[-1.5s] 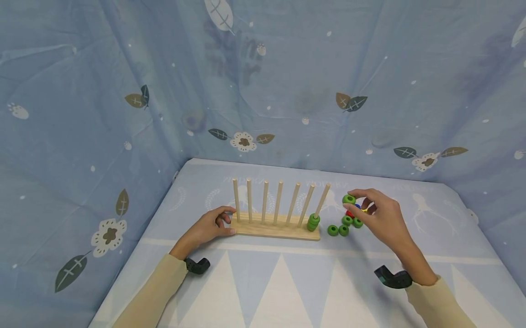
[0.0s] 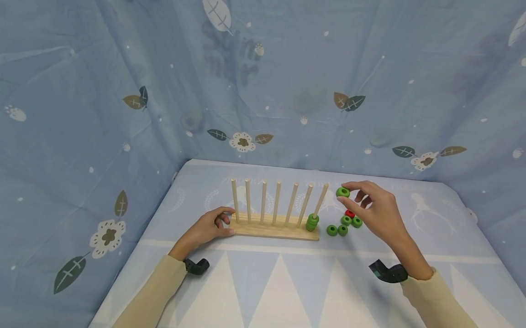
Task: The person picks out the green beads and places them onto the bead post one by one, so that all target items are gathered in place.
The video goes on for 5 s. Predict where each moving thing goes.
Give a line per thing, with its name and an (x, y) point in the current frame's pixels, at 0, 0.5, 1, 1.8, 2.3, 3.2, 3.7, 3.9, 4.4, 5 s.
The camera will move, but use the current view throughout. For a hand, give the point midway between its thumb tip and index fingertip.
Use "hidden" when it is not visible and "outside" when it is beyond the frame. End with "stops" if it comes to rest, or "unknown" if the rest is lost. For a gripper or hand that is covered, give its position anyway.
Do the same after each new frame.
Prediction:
green wooden bead: (343, 192) (343, 190) (341, 188) (337, 185) (336, 184) (329, 184) (315, 215) stops
right hand: (341, 194) (340, 191) (337, 190) (334, 187) (333, 186) (325, 185) (330, 188) (332, 191) (342, 197) (351, 204)

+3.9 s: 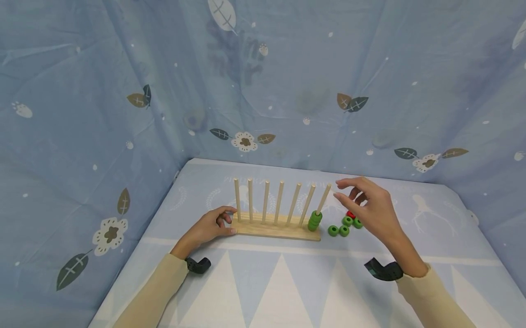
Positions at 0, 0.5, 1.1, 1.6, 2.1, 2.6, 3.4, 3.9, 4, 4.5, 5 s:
right hand: (335, 191) (344, 197) (353, 204) (358, 208) (359, 210) (359, 213) (357, 219) (358, 221) stops

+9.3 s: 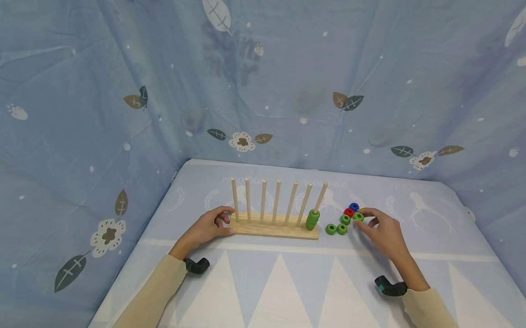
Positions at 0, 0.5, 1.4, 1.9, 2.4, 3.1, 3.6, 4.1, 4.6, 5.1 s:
green wooden bead: (358, 217) (358, 216) (356, 214) (356, 213) (355, 212) (355, 210) (353, 207) (351, 204) (351, 200) (349, 196)
right hand: (356, 218) (355, 216) (354, 214) (353, 214) (353, 213) (353, 212) (351, 209) (348, 205) (348, 200) (346, 197)

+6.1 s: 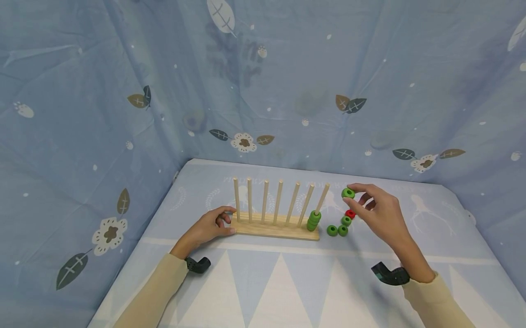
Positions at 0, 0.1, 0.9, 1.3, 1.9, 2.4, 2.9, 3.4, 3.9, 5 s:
green wooden bead: (348, 194) (348, 193) (345, 189) (343, 188) (340, 185) (338, 185) (336, 184) (333, 183) stops
right hand: (346, 195) (345, 195) (343, 191) (341, 189) (338, 187) (336, 187) (334, 185) (330, 184) stops

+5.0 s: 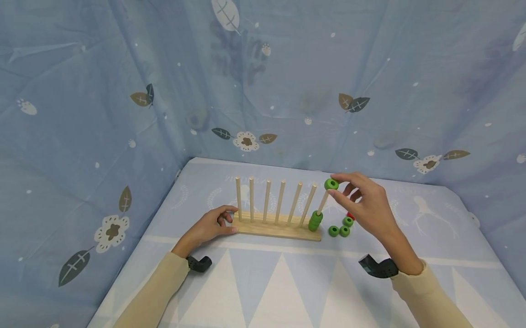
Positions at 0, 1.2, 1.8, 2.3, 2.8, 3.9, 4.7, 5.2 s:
green wooden bead: (331, 184) (319, 210) stops
right hand: (329, 186) (345, 199) (348, 209) (350, 216) (350, 220) (347, 228) (343, 230) (343, 231)

